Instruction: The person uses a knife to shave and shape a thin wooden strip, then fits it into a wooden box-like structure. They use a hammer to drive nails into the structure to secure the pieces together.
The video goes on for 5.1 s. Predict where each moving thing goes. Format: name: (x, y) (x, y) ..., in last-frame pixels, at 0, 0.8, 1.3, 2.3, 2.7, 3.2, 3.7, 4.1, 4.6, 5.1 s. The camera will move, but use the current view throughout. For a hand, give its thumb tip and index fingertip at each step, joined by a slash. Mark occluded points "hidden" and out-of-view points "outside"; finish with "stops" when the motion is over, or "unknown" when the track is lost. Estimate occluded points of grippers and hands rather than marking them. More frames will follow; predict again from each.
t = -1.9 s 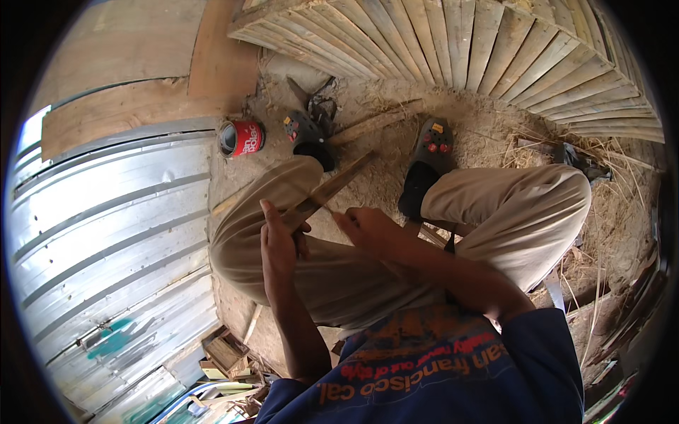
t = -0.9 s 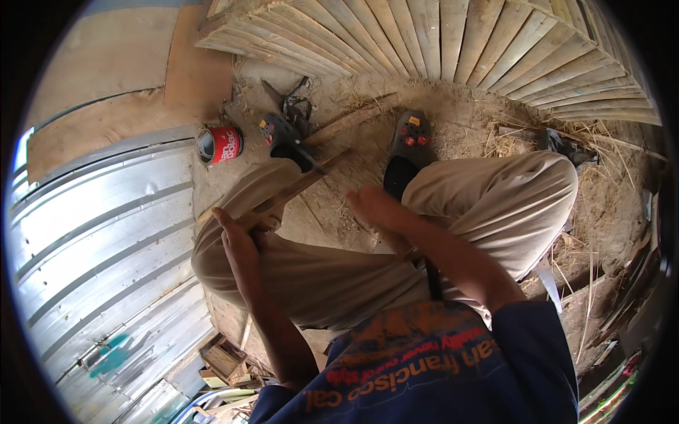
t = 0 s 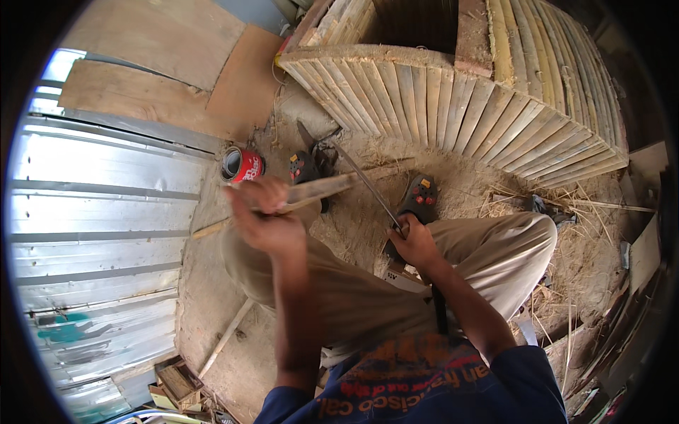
thin bamboo strip: (306, 192) (193, 66) (209, 98) (248, 80) (256, 94) (254, 91) (262, 90) (259, 91) (263, 92) (265, 86)
long knife with wooden handle: (382, 201) (420, 172) (409, 166) (314, 123) (309, 101) (374, 69) (379, 104) (403, 93) (371, 117) (390, 109)
right hand: (391, 230)/(402, 218) (417, 211)/(426, 206) (401, 208)/(407, 202) (353, 162)/(357, 154) (340, 128)/(346, 140) (383, 94)/(387, 115) (392, 124)/(393, 144) (403, 118)/(403, 143) (389, 140)/(393, 160) (406, 135)/(408, 161)

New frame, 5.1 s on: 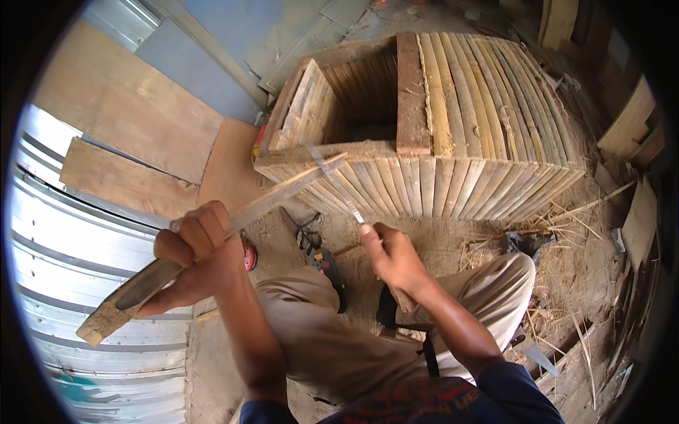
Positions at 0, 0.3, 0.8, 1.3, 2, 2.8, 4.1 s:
thin bamboo strip: (242, 217) (231, 209) (233, 215) (236, 216) (223, 207) (220, 188) (212, 191)
long knife with wooden handle: (349, 205) (319, 203) (335, 188) (332, 197) (296, 221) (355, 188) (338, 194)
left hand: (135, 319)/(182, 263) (125, 296)/(169, 248) (138, 305)/(176, 254) (138, 307)/(177, 254) (128, 291)/(167, 237) (124, 236)/(156, 203) (131, 225)/(161, 204)
right hand: (364, 227)/(373, 244) (338, 235)/(346, 245) (346, 211)/(353, 227) (348, 216)/(362, 235) (328, 236)/(335, 241) (363, 210)/(366, 231) (349, 221)/(360, 240)

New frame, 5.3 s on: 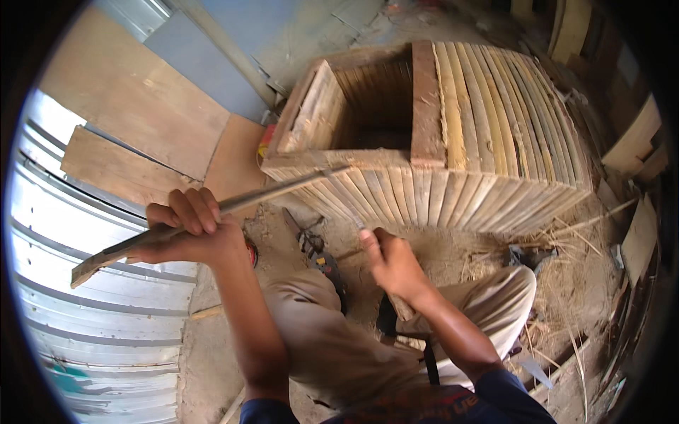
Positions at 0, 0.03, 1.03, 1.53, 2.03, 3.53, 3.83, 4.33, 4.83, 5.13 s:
thin bamboo strip: (236, 202) (235, 201) (244, 112) (291, 86) (284, 98) (305, 120) (304, 125) (298, 113) (270, 83) (262, 79)
long knife with wooden handle: (350, 212) (342, 221) (382, 187) (372, 184) (364, 178) (409, 198) (410, 205) (408, 208) stops
left hand: (128, 264)/(177, 227) (128, 263)/(177, 227) (167, 74)/(194, 79) (262, 35)/(293, 49) (241, 49)/(273, 60) (264, 80)/(301, 82) (264, 84)/(298, 79) (271, 75)/(280, 72) (269, 79)/(266, 66) (262, 80)/(261, 64)
right hand: (362, 228)/(372, 244) (361, 230)/(371, 246) (390, 207)/(377, 231) (384, 203)/(373, 230) (373, 192)/(366, 222) (382, 236)/(383, 238) (383, 239)/(383, 240) (380, 241)/(382, 237) stops

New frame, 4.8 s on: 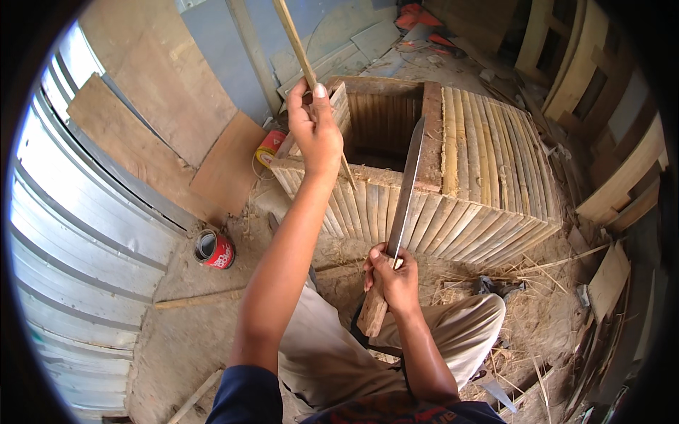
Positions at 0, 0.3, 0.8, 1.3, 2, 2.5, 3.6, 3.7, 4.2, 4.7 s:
thin bamboo strip: (316, 90) (312, 85) (266, 91) (227, 129) (222, 138) (234, 142) (238, 148) (235, 149) (253, 154) (238, 154)
long knife with wooden handle: (399, 225) (401, 225) (397, 224) (369, 213) (249, 166) (299, 166) (342, 205) (346, 205) (340, 198) (301, 210)
left hand: (319, 86)/(314, 75) (314, 86)/(312, 71) (235, 77)/(264, 55) (136, 111)/(160, 76) (137, 130)/(158, 111) (134, 133)/(157, 119) (124, 145)/(151, 122) (122, 147)/(149, 123) (110, 172)/(156, 126) (111, 155)/(146, 132)
right hand: (372, 251)/(373, 251) (374, 251)/(374, 251) (370, 251)/(371, 252) (354, 241)/(350, 247) (270, 205)/(276, 218) (301, 193)/(303, 218) (356, 223)/(351, 243) (356, 225)/(351, 244) (331, 216)/(326, 242) (321, 234)/(318, 247)

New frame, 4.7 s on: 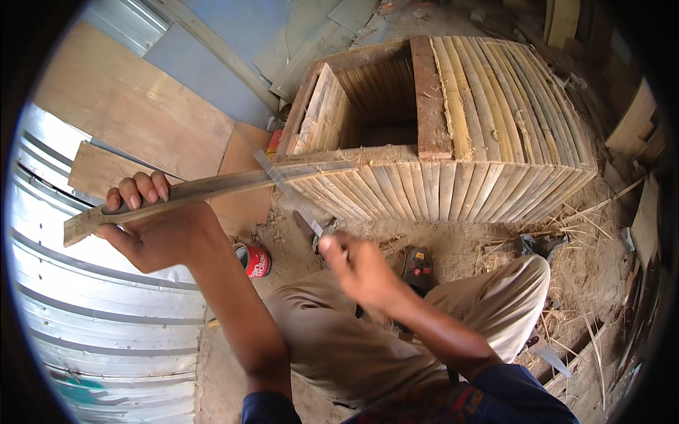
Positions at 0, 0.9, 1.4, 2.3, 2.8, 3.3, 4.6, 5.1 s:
thin bamboo strip: (212, 187) (211, 188) (208, 194) (238, 196) (320, 196) (323, 206) (201, 237) (197, 228)
long knife with wooden handle: (306, 214) (366, 201) (288, 236) (421, 192) (502, 201) (506, 207) (445, 202) (323, 236)
left hand: (101, 233)/(118, 205) (106, 232)/(124, 204) (101, 258)/(127, 216) (108, 277)/(131, 239) (162, 220)/(183, 195) (171, 210)/(191, 198) (111, 345)/(139, 281) (114, 310)/(141, 258)
right hand: (330, 235)/(334, 246) (378, 222)/(378, 241) (326, 267)/(334, 264) (393, 219)/(391, 222) (463, 196)/(467, 199) (481, 201)/(475, 196) (413, 243)/(419, 232) (342, 263)/(353, 257)

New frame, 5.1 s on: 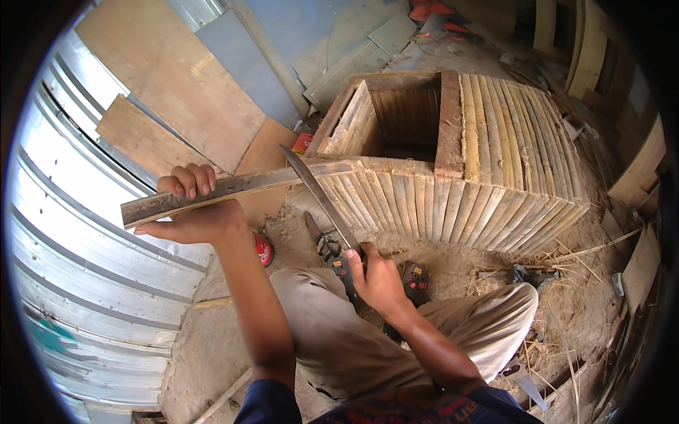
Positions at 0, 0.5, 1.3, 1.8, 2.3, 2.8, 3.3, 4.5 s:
thin bamboo strip: (242, 184) (241, 183) (240, 215) (254, 203) (254, 197) (262, 190) stops
long knife with wooden handle: (341, 226) (350, 218) (286, 223) (300, 234) (362, 207) (372, 205) (281, 236) (362, 192)
left hand: (134, 239)/(180, 197) (123, 213)/(128, 201) (131, 283)/(128, 247) (124, 271)/(140, 258) (111, 259)/(122, 238) (113, 244)/(122, 229) (122, 253)/(137, 247) (126, 251)/(138, 257)
right hand: (354, 251)/(363, 250) (358, 241)/(366, 245) (308, 268)/(311, 266) (337, 240)/(343, 258) (360, 233)/(361, 251) (372, 225)/(374, 242) (323, 265)/(326, 269) (366, 215)/(366, 235)

